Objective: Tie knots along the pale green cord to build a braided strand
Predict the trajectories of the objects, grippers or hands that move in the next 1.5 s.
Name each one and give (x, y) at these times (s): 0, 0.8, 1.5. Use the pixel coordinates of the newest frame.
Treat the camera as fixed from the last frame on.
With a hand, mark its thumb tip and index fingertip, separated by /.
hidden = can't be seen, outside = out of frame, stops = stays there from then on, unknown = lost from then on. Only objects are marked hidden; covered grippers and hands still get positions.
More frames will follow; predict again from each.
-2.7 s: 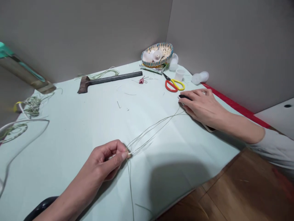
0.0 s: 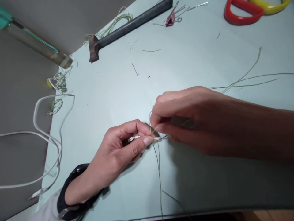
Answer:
right hand: (161, 124)/(164, 138) (156, 132)/(173, 140) (155, 132)/(174, 144)

